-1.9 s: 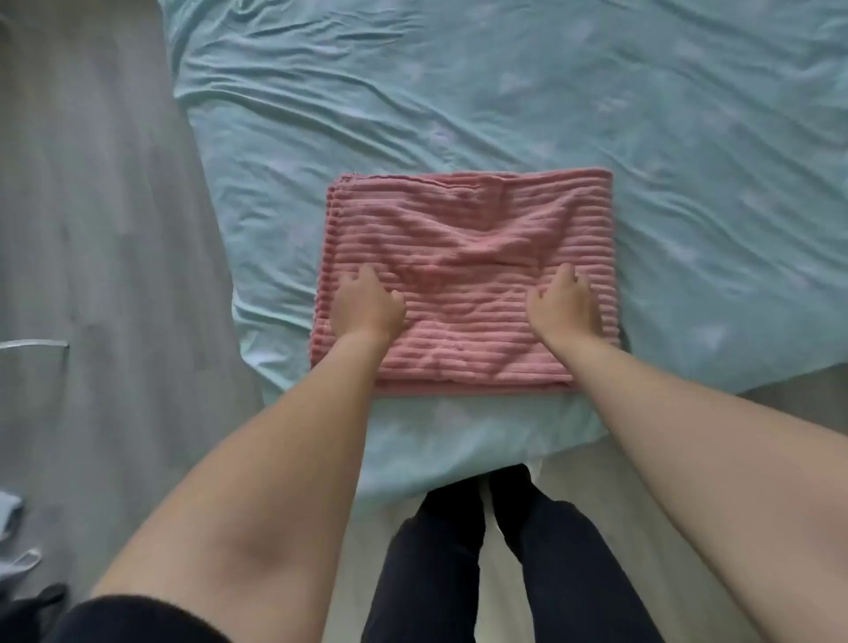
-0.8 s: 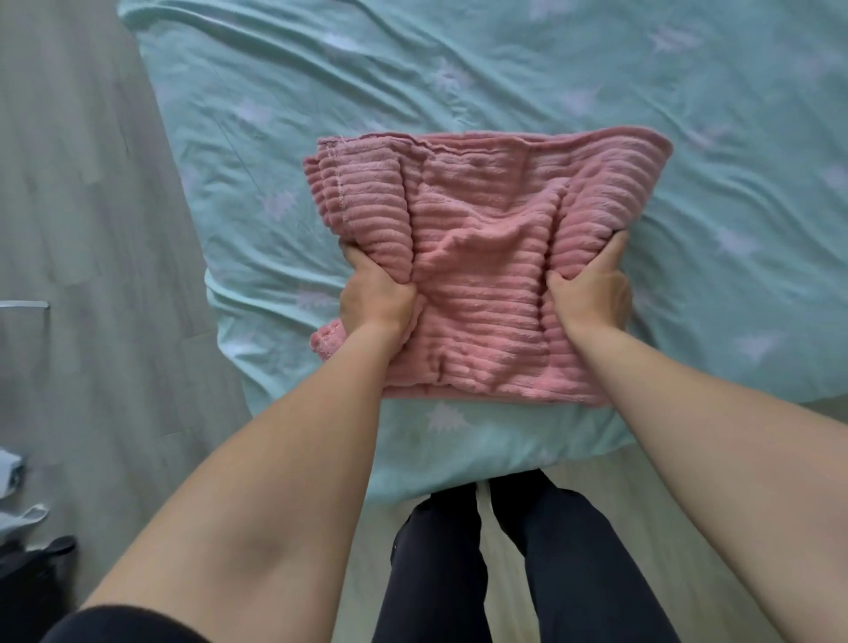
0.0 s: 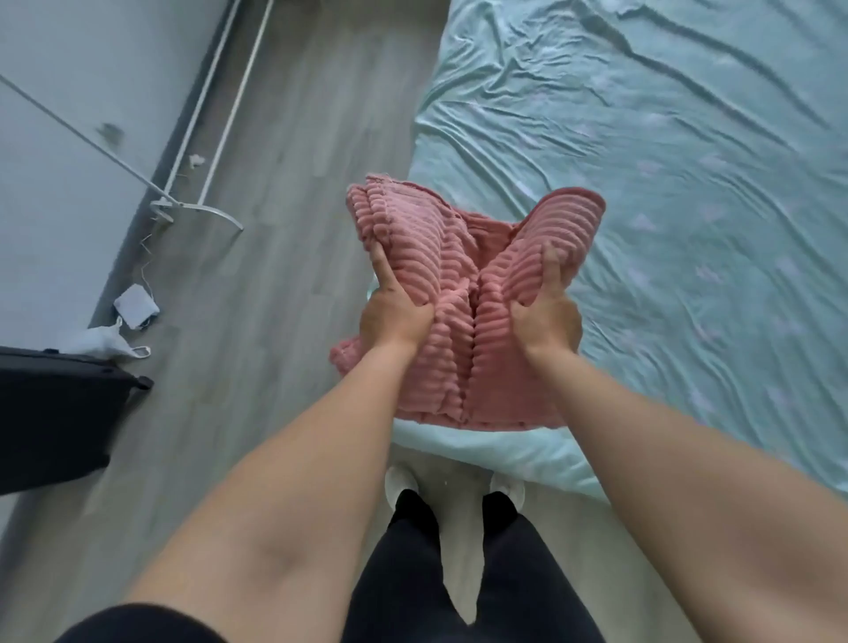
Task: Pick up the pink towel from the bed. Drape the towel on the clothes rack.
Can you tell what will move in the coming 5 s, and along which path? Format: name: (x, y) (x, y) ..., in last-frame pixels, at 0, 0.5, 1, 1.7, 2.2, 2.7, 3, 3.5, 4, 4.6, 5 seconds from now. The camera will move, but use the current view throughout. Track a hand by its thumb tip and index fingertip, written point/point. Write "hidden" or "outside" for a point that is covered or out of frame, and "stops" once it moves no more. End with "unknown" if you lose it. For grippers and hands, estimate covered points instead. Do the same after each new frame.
pink ribbed towel: (473, 314) (227, 331) (36, 281) outside outside outside outside outside outside outside outside
left hand: (439, 289)/(363, 239) (175, 308)/(64, 269) outside outside outside outside outside outside outside outside outside
right hand: (516, 296)/(553, 240) (267, 288)/(281, 225) (53, 227)/(69, 161) outside outside outside outside outside outside outside outside

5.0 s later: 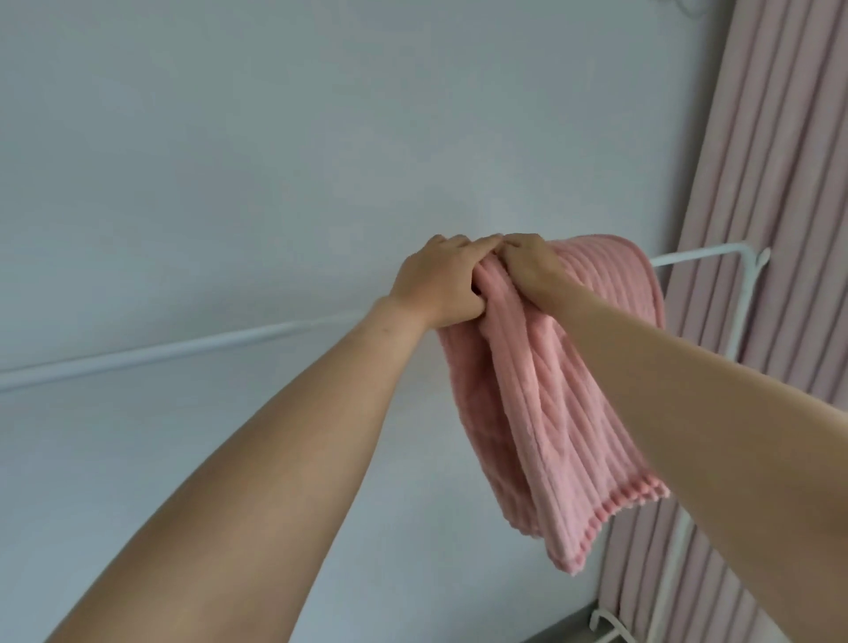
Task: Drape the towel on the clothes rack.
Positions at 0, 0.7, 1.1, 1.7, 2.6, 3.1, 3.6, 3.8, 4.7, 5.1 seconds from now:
pink ribbed towel: (550, 391) (551, 378) (540, 316) (551, 392) (569, 396) (567, 451) (584, 417) (597, 383) (584, 418) (620, 373)
left hand: (471, 294)/(497, 237) (490, 268)/(479, 275) (462, 274)/(480, 193) (461, 265)/(477, 257) (474, 265)/(410, 244) (451, 302)/(402, 295) (477, 275)/(475, 275) (481, 238)/(479, 233) (502, 351)/(485, 352) (541, 325)/(532, 327)
right hand: (504, 252)/(487, 264) (608, 282)/(612, 259) (492, 207)/(480, 217) (570, 267)/(571, 272) (642, 260)/(649, 276) (600, 310)/(596, 307) (633, 234)/(618, 243) (669, 231)/(669, 224) (632, 309)/(619, 319) (668, 289)/(669, 284)

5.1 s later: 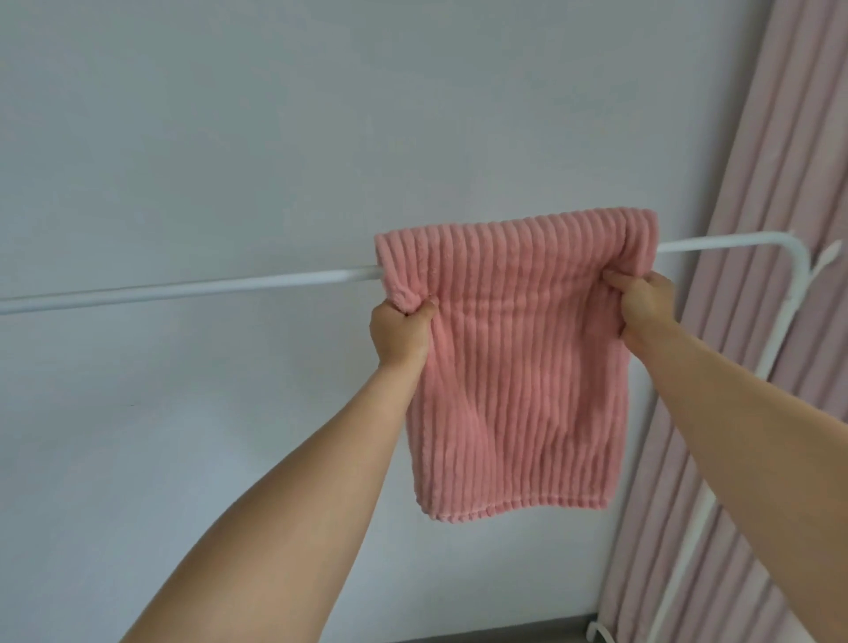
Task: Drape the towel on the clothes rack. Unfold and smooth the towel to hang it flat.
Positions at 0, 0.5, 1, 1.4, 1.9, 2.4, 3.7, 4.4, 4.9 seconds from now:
pink ribbed towel: (519, 362) (518, 404) (544, 387) (492, 388) (458, 367) (396, 384) (213, 418) (173, 417) (111, 422)
left hand: (432, 302)/(425, 304) (513, 251)/(508, 219) (503, 243)/(499, 203) (449, 220)/(454, 211) (377, 208)/(369, 205) (268, 222)/(269, 220) outside/(13, 293) outside outside
right hand: (601, 277)/(605, 272) (639, 232)/(645, 256) (595, 179)/(592, 174) (468, 178)/(472, 176) (459, 223)/(458, 227) (278, 212)/(272, 222) (51, 367)/(68, 369) outside outside

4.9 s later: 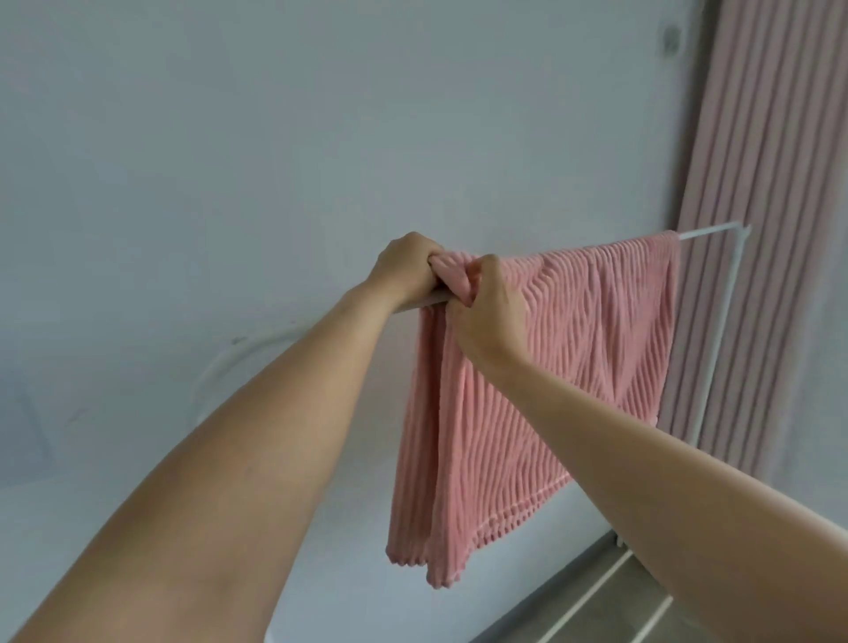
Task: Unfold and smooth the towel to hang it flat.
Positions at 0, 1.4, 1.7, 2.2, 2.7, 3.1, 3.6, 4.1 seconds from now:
pink ribbed towel: (543, 371) (539, 370) (538, 369) (522, 368) (521, 365) (511, 369) stops
left hand: (444, 282)/(436, 290) (401, 489)/(393, 462) (407, 501)/(408, 509) (385, 555)/(393, 565) (394, 541)/(388, 546) (497, 545)/(488, 542) (690, 402)/(675, 401) (688, 277)/(689, 271)
right hand: (461, 292)/(468, 278) (427, 492)/(457, 495) (441, 534)/(431, 552) (394, 528)/(386, 558) (398, 521)/(399, 572) (594, 531)/(602, 553) (774, 425)/(773, 434) (702, 289)/(691, 295)

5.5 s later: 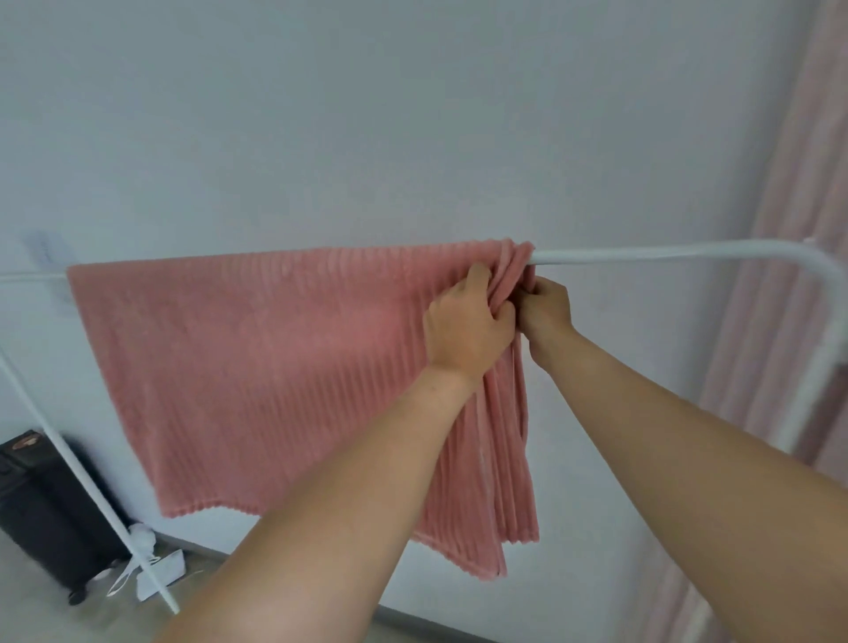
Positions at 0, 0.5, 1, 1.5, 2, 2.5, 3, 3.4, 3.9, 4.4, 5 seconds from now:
pink ribbed towel: (318, 378) (421, 381) (445, 394) (453, 376) (439, 354) (454, 385) (376, 377) (338, 384) (302, 383) (271, 363) (224, 356)
left hand: (495, 304)/(487, 295) (694, 302)/(685, 292) (777, 304)/(744, 308) (709, 232)/(730, 217) (671, 229)/(736, 197) (566, 194)/(552, 200) (380, 227)/(368, 235) (264, 215)/(245, 213) (222, 244)/(205, 247) (160, 201)/(175, 200) (143, 247)/(153, 250)
right hand: (508, 295)/(497, 296) (696, 292)/(690, 295) (782, 313)/(763, 314) (796, 228)/(801, 242) (727, 171)/(731, 167) (596, 231)/(610, 224) (422, 218)/(423, 216) (301, 261)/(316, 253) (232, 232)/(242, 242) (192, 242)/(212, 244) (111, 256)/(112, 265)

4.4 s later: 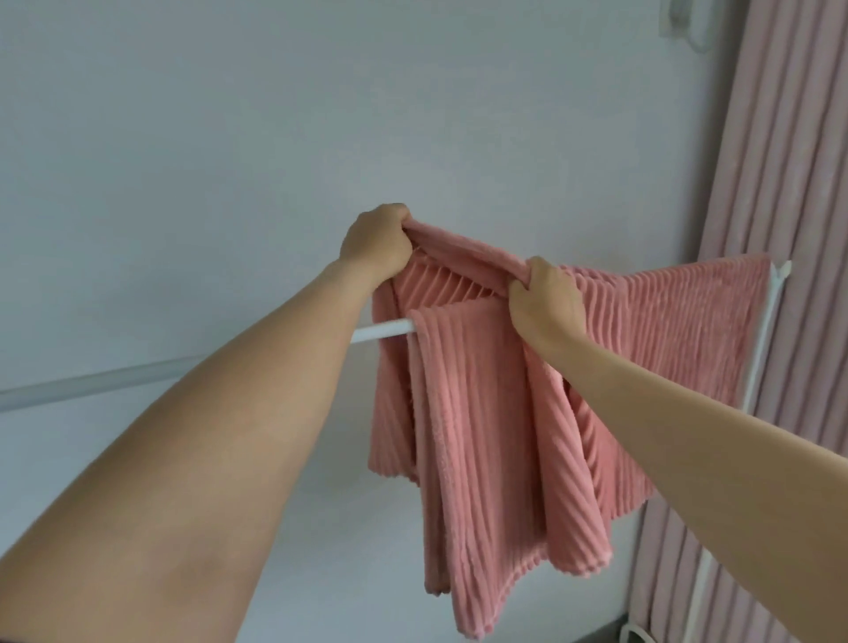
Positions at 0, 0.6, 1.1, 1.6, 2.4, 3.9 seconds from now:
pink ribbed towel: (556, 398) (511, 409) (444, 446) (236, 516) outside outside
left hand: (387, 239)/(405, 238) (341, 301)/(345, 305) (152, 339)/(171, 350) (31, 364)/(34, 384) outside outside
right hand: (522, 278)/(524, 279) (404, 307)/(397, 321) (263, 363)/(259, 377) (83, 372)/(72, 389) outside outside

